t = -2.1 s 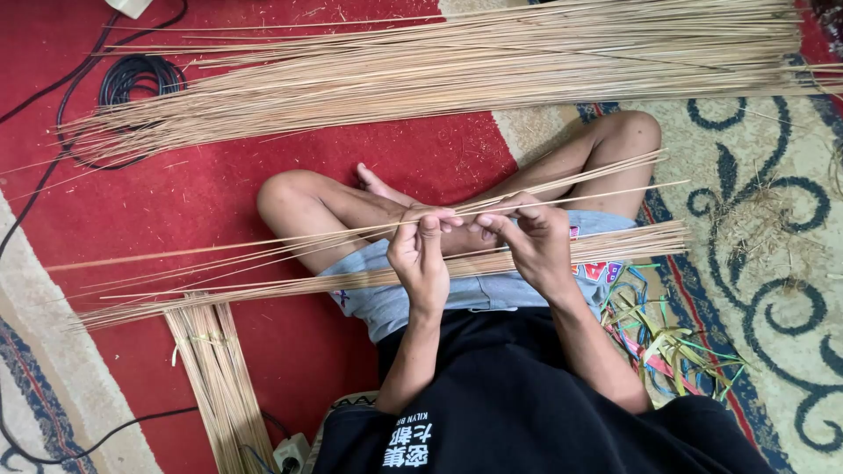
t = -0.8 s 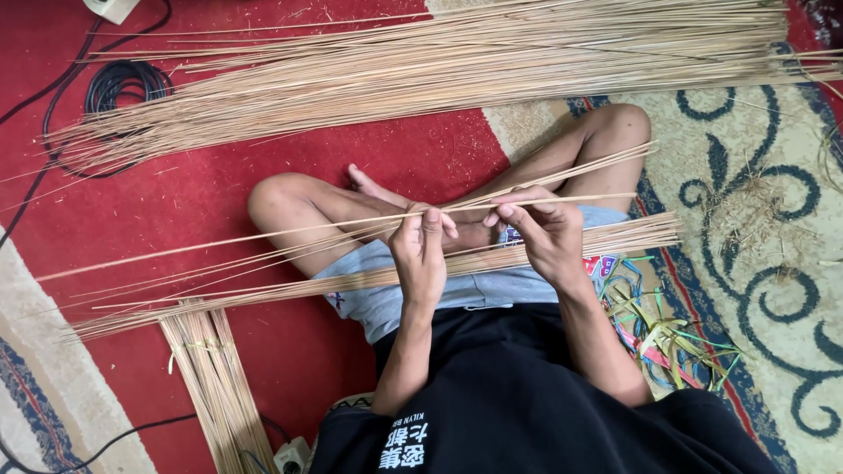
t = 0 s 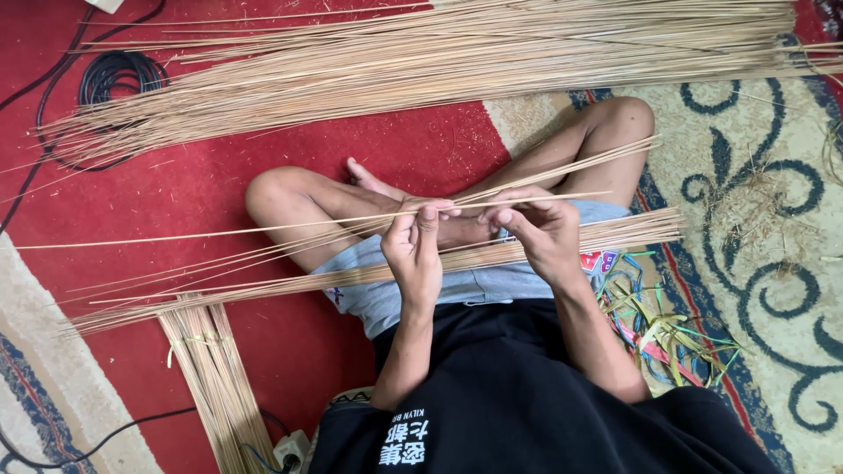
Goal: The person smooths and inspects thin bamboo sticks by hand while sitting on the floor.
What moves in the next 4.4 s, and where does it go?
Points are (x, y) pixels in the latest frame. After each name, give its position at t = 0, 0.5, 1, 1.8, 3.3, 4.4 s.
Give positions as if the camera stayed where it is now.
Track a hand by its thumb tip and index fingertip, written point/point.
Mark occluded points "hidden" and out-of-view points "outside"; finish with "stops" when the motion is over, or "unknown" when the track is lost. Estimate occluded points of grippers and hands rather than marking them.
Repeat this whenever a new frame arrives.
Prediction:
thin bamboo stick: (314, 224) (314, 229) (297, 232) (315, 237) (292, 246) (333, 229)
left hand: (433, 203)/(455, 206) (422, 205)/(445, 210) (415, 204)/(438, 209) (421, 206)/(444, 209) (419, 206)/(441, 203) (451, 212)/(452, 184)
right hand: (495, 212)/(490, 201) (521, 192)/(503, 201) (529, 186)/(508, 209) (494, 203)/(485, 198) (456, 248)/(452, 257) (515, 188)/(501, 190)

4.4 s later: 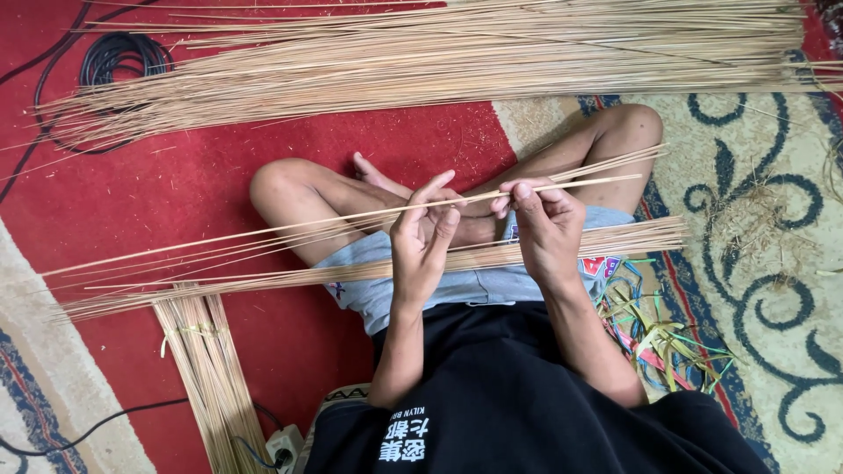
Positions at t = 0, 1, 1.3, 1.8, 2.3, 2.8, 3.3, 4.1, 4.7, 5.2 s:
thin bamboo stick: (336, 220) (285, 224) (285, 222) (280, 216) (288, 220) (333, 206) (370, 221) hidden hidden hidden
small bunch of bamboo sticks: (391, 217) (391, 217) (391, 217) (391, 217) (391, 217) (391, 217) (391, 217) (393, 221) (388, 216) (377, 229)
left hand: (458, 206)/(459, 178) (413, 197)/(443, 197) (414, 199)/(443, 201) (409, 197)/(436, 199) (411, 198)/(439, 200) (386, 191)/(412, 186) (313, 231)/(328, 241) (410, 229)/(410, 214) (410, 214)/(403, 197) (374, 192)/(377, 185)
right hand: (521, 184)/(507, 186) (527, 188)/(509, 189) (536, 185)/(513, 180) (538, 189)/(525, 177) (546, 186)/(531, 188) (586, 149)/(594, 146) (646, 148)/(667, 138) (522, 208)/(520, 176) (523, 107)/(526, 93) (503, 74)/(502, 71)

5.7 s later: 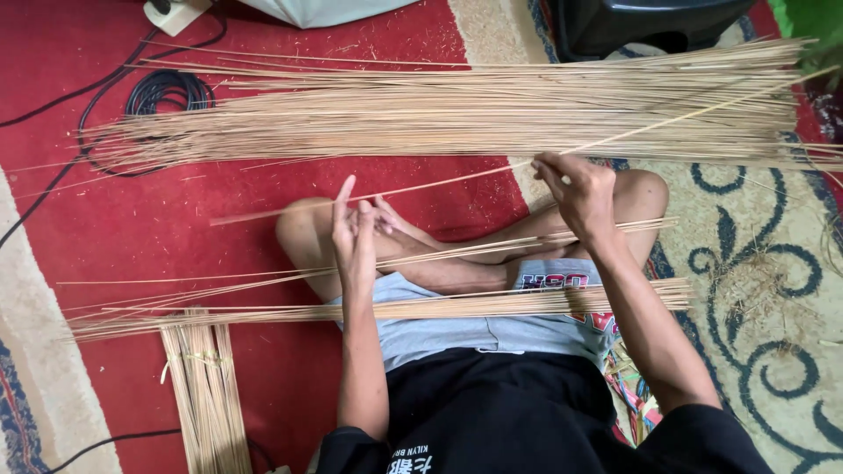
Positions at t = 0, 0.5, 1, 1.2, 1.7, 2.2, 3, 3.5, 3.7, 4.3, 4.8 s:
thin bamboo stick: (527, 163) (590, 219) (667, 269) (677, 264) (684, 273) (670, 254) (642, 263) (638, 255) (639, 259) (554, 257) (544, 258)
left hand: (363, 200)/(354, 177) (409, 225)/(433, 222) (458, 238)/(480, 239) (444, 240)/(469, 237) (447, 251)/(481, 242) (465, 253)/(485, 251) (463, 248)/(482, 246) (449, 246)/(470, 243) (450, 246)/(469, 243) (459, 250)/(477, 253) (444, 248)/(463, 252)
right hand: (536, 165)/(533, 159) (571, 212)/(572, 209) (535, 245)/(538, 229) (527, 243)/(519, 238) (520, 252)/(509, 250) (500, 255)/(495, 253) (503, 245)/(502, 220) (513, 242)/(507, 218) (512, 241)/(508, 217) (502, 251)/(498, 242) (508, 248)/(498, 240)

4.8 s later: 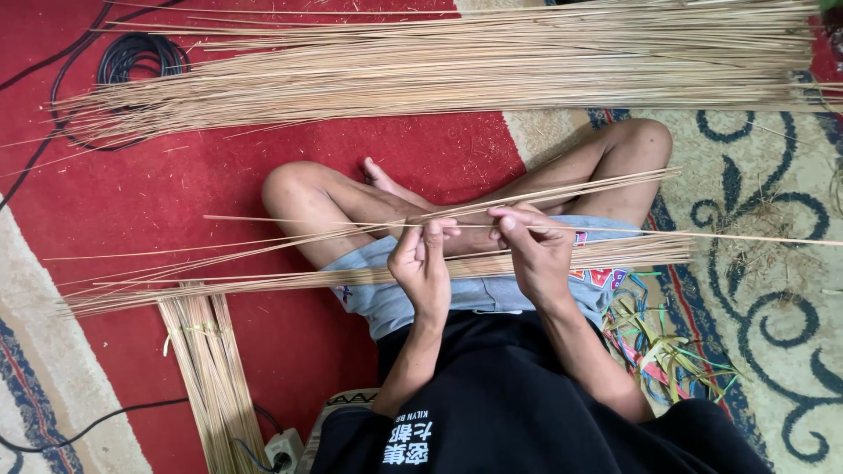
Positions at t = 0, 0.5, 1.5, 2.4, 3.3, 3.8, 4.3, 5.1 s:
thin bamboo stick: (540, 228) (544, 224) (483, 225) (484, 224) (474, 219) (421, 222) (450, 222) (459, 224)
left hand: (433, 220)/(454, 223) (437, 218)/(456, 220) (412, 221)/(435, 226) (438, 221)/(452, 223) (444, 212)/(462, 213) (440, 213)/(460, 215) (447, 212)/(470, 220) (451, 216)/(473, 217)
right hand: (502, 218)/(492, 210) (502, 218)/(494, 207) (491, 236)/(488, 232) (503, 220)/(497, 222) (514, 210)/(510, 187) (505, 213)/(497, 207) (509, 218)/(500, 215) (510, 213)/(511, 196)

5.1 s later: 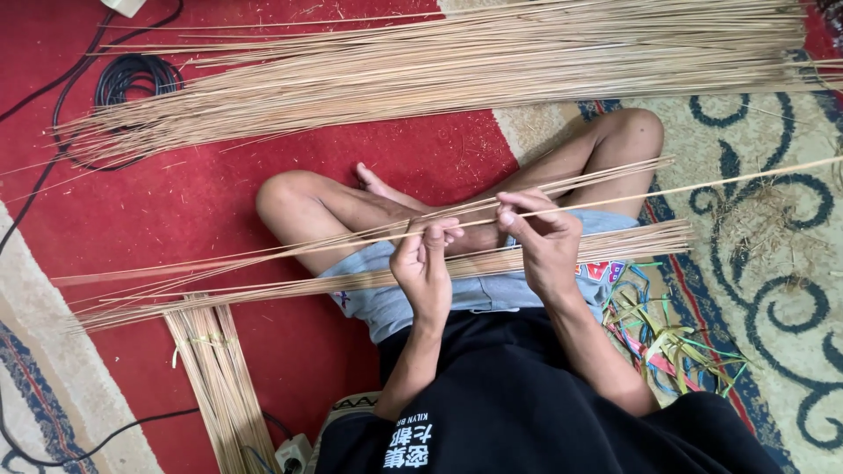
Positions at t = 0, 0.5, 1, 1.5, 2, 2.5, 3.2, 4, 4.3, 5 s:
thin bamboo stick: (448, 228) (439, 227) (433, 226) (422, 226) (417, 229) (404, 235) (376, 240) (347, 239) (348, 239) (327, 241)
right hand: (498, 215)/(499, 197) (498, 218)/(494, 223) (498, 213)/(487, 216) (493, 226)/(489, 217) (505, 212)/(496, 202) (513, 216)/(505, 212) (509, 214)/(502, 214) (512, 208)/(510, 194) (535, 199)/(513, 199) (518, 206)/(505, 209)

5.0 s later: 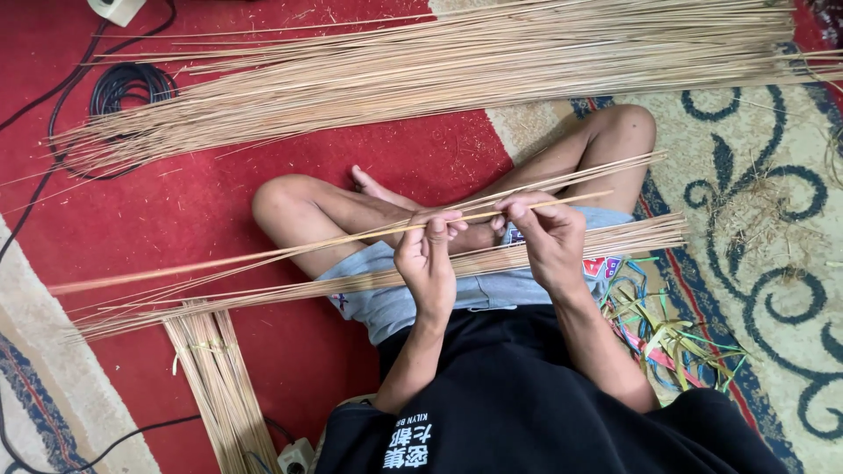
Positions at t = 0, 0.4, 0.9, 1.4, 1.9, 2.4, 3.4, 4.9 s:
thin bamboo stick: (323, 244) (283, 253) (285, 257) (272, 264) (291, 245) (297, 234) (370, 231) hidden
left hand: (440, 215)/(461, 215) (431, 217)/(464, 217) (412, 218)/(443, 217) (413, 219)/(442, 214) (421, 214)/(445, 207) (404, 213)/(425, 205) (287, 243)/(287, 258) (395, 225)/(395, 223)
right hand: (513, 204)/(500, 208) (516, 204)/(502, 211) (551, 193)/(526, 194) (544, 191)/(526, 191) (528, 197)/(514, 197) (543, 186)/(534, 182) (646, 153)/(669, 145) (513, 199)/(519, 196)

